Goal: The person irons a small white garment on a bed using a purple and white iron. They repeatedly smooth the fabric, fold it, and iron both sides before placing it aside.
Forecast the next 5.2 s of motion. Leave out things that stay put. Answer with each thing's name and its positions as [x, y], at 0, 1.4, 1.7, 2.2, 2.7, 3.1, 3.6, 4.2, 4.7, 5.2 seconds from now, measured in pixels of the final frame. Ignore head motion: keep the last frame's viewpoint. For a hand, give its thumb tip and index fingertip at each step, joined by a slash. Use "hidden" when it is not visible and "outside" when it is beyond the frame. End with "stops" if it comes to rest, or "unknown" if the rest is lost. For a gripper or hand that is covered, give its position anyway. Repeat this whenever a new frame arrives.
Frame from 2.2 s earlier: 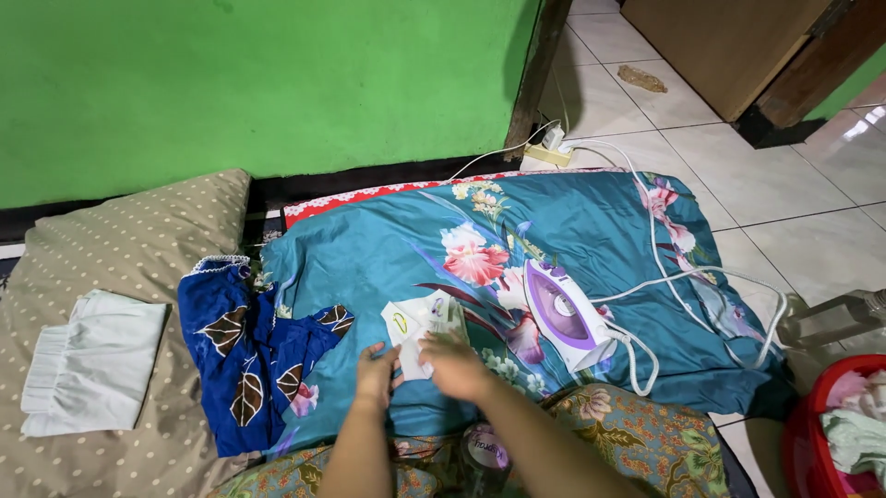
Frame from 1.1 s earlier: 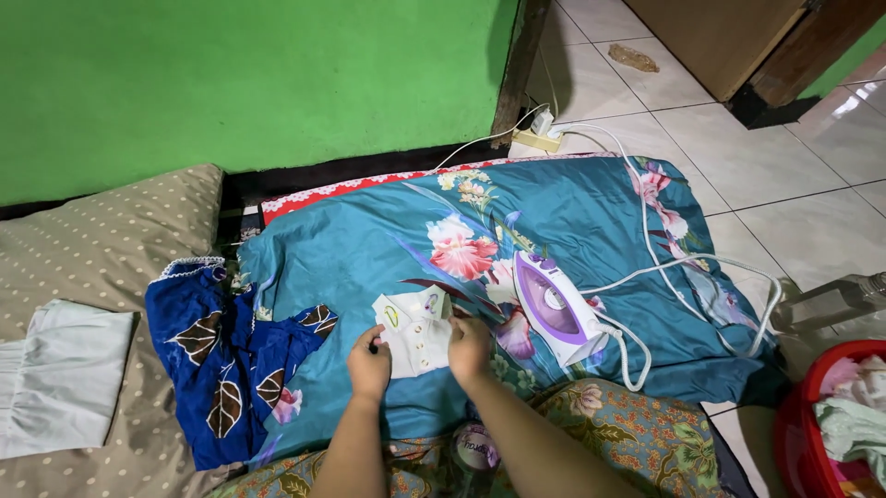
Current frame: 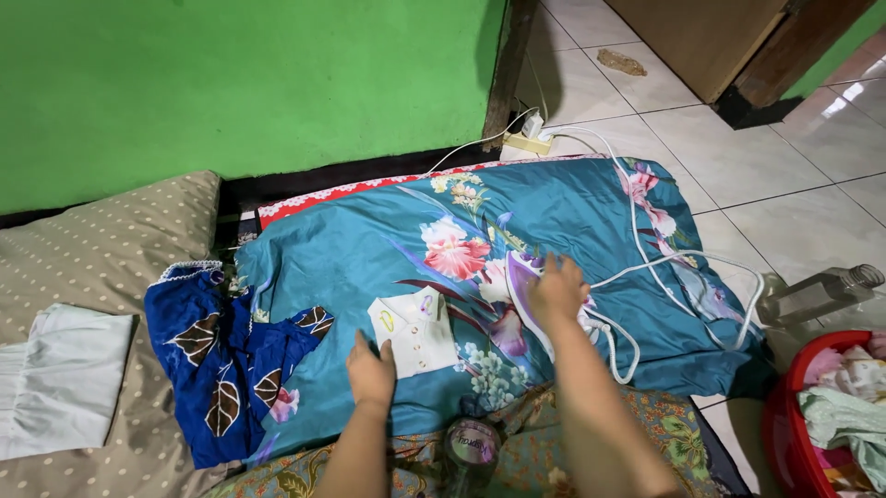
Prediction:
small white collared shirt: [414, 332] [400, 323] [390, 322] [394, 327] [387, 330] [395, 332] [378, 342] stops
purple and white iron: [548, 306] [449, 338] [443, 329] [461, 338] [435, 334] [462, 331] [430, 338] [455, 339] [455, 334] [432, 333]
left hand: [387, 341]/[357, 331] [391, 352]/[383, 322] [391, 353]/[384, 321] [391, 352]/[366, 325] [394, 355]/[366, 327] [376, 343]/[348, 345] [340, 351]/[340, 354] [383, 383]/[376, 380] [385, 376]/[377, 373] [384, 375]/[374, 374]
right hand: [531, 277]/[549, 255] [456, 345]/[427, 302] [442, 328]/[426, 286] [451, 319]/[443, 289] [440, 333]/[419, 295] [457, 317]/[449, 287] [436, 337]/[417, 301] [451, 332]/[440, 302] [452, 326]/[448, 300] [423, 326]/[419, 292]

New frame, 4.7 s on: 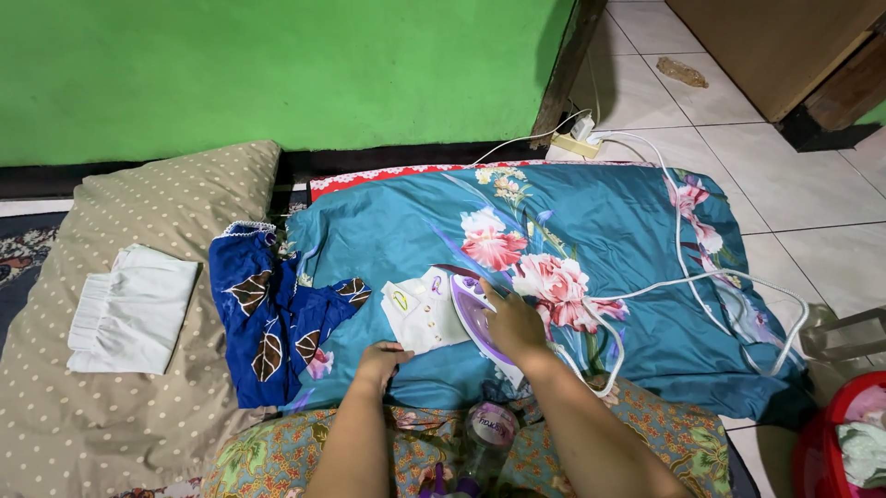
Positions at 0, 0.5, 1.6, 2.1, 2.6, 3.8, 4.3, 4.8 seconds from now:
purple and white iron: [489, 321] [466, 317] [474, 321] [475, 322] [475, 321] [406, 360] [449, 319] [489, 332]
left hand: [413, 354]/[405, 350] [412, 353]/[402, 351] [409, 359]/[400, 356] [411, 353]/[400, 351] [398, 348]/[389, 356] [308, 322]/[316, 314] [349, 334]/[357, 330] [414, 336]/[403, 338]
right hand: [488, 312]/[486, 287] [460, 308]/[460, 275] [472, 306]/[470, 277] [472, 307]/[471, 277] [467, 311]/[465, 278] [387, 350]/[383, 315] [442, 312]/[449, 273] [474, 319]/[482, 290]

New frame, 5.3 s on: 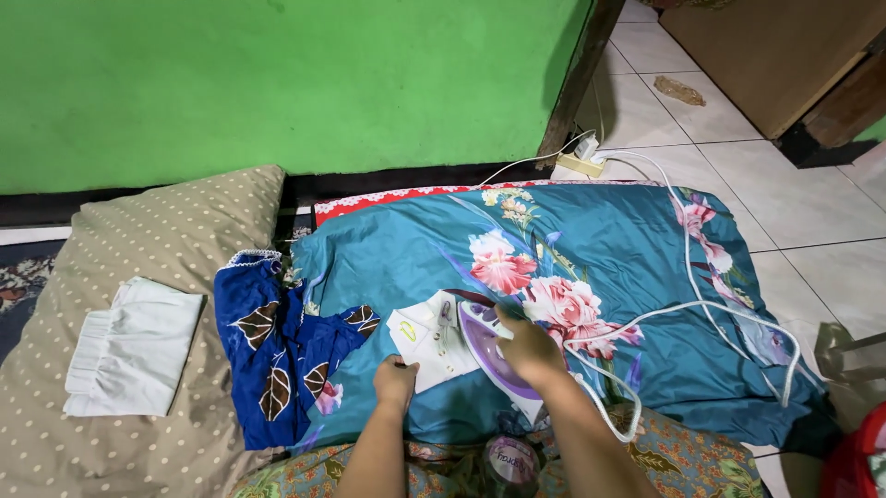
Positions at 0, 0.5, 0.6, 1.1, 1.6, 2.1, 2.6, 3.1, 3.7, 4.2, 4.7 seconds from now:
small white collared shirt: [432, 340] [413, 337] [396, 330] [214, 361] [68, 356] [257, 312] [291, 351] stops
purple and white iron: [503, 354] [512, 341] [515, 345] [518, 345] [518, 345] [518, 345] [518, 345] [518, 345] [525, 338] [436, 354] [434, 353]
folded white shorts with elastic waistband: [133, 349] [133, 349] [133, 349] [133, 349] [133, 349] [133, 349] [133, 349] [188, 324] [431, 343] [417, 344] [417, 344]
left hand: [416, 364]/[403, 362] [400, 345]/[403, 323] [380, 341]/[385, 317] [245, 390]/[212, 345] [122, 373]/[75, 352] [273, 351]/[254, 301] [180, 380]/[196, 375] [226, 343]/[207, 329] [401, 360]/[397, 362] [344, 345]/[348, 349] [343, 345]/[347, 343]
right hand: [499, 343]/[496, 317] [498, 330]/[502, 300] [481, 330]/[478, 303] [403, 441]/[402, 401] [437, 428]/[399, 404] [440, 421]/[397, 403] [445, 423]/[397, 403] [447, 357]/[445, 338] [523, 327]/[537, 312] [435, 362]/[434, 348] [439, 348]/[442, 345]

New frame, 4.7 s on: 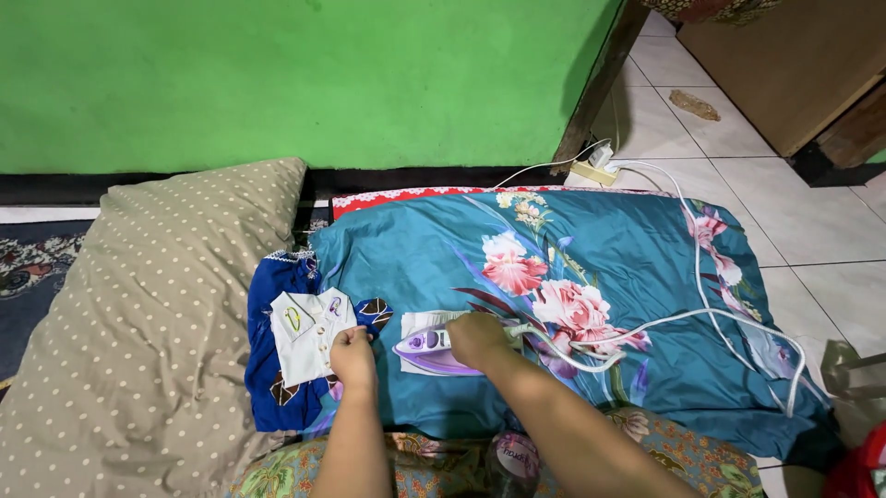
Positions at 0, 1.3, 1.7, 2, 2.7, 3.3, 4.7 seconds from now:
purple and white iron: [451, 346] [488, 357] [474, 349] [503, 346] [541, 355] [551, 345] [559, 348]
folded white shorts with elastic waistband: [435, 338] [441, 340] [440, 339] [442, 339] [449, 336] [412, 310] [399, 350]
left hand: [362, 334]/[366, 333] [402, 363]/[396, 360] [400, 366]/[398, 364] [399, 363]/[398, 362] [428, 341]/[402, 355] [392, 337]/[386, 305] [367, 374]/[380, 326]
right hand: [457, 341]/[459, 339] [500, 355]/[498, 356] [480, 335]/[482, 343] [514, 337]/[515, 342] [552, 351]/[553, 347] [548, 340]/[548, 317] [455, 359]/[418, 335]

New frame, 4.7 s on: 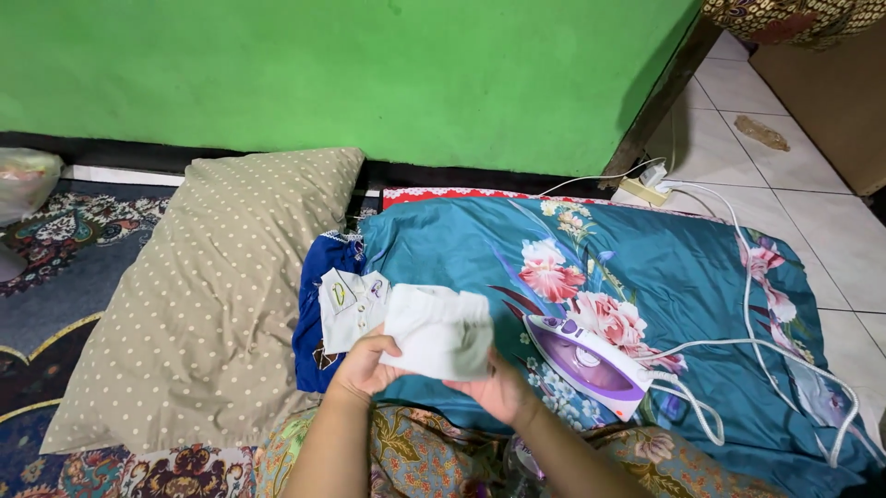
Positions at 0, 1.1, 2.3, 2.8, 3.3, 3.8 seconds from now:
small white collared shirt: [352, 308] [364, 301] [460, 341] [448, 344] [319, 289] [250, 325]
folded white shorts with elastic waistband: [438, 332] [466, 353] [500, 357] [488, 362] [270, 325] [208, 358]
left hand: [401, 354]/[418, 312] [364, 316]/[362, 321] [450, 372]/[453, 378] [442, 355]/[443, 344] [319, 312]/[313, 292] [278, 338]/[279, 340]
right hand: [488, 350]/[453, 324] [489, 366]/[497, 353] [505, 342]/[490, 344] [462, 382]/[460, 355] [474, 386]/[465, 381] [463, 390]/[462, 385]

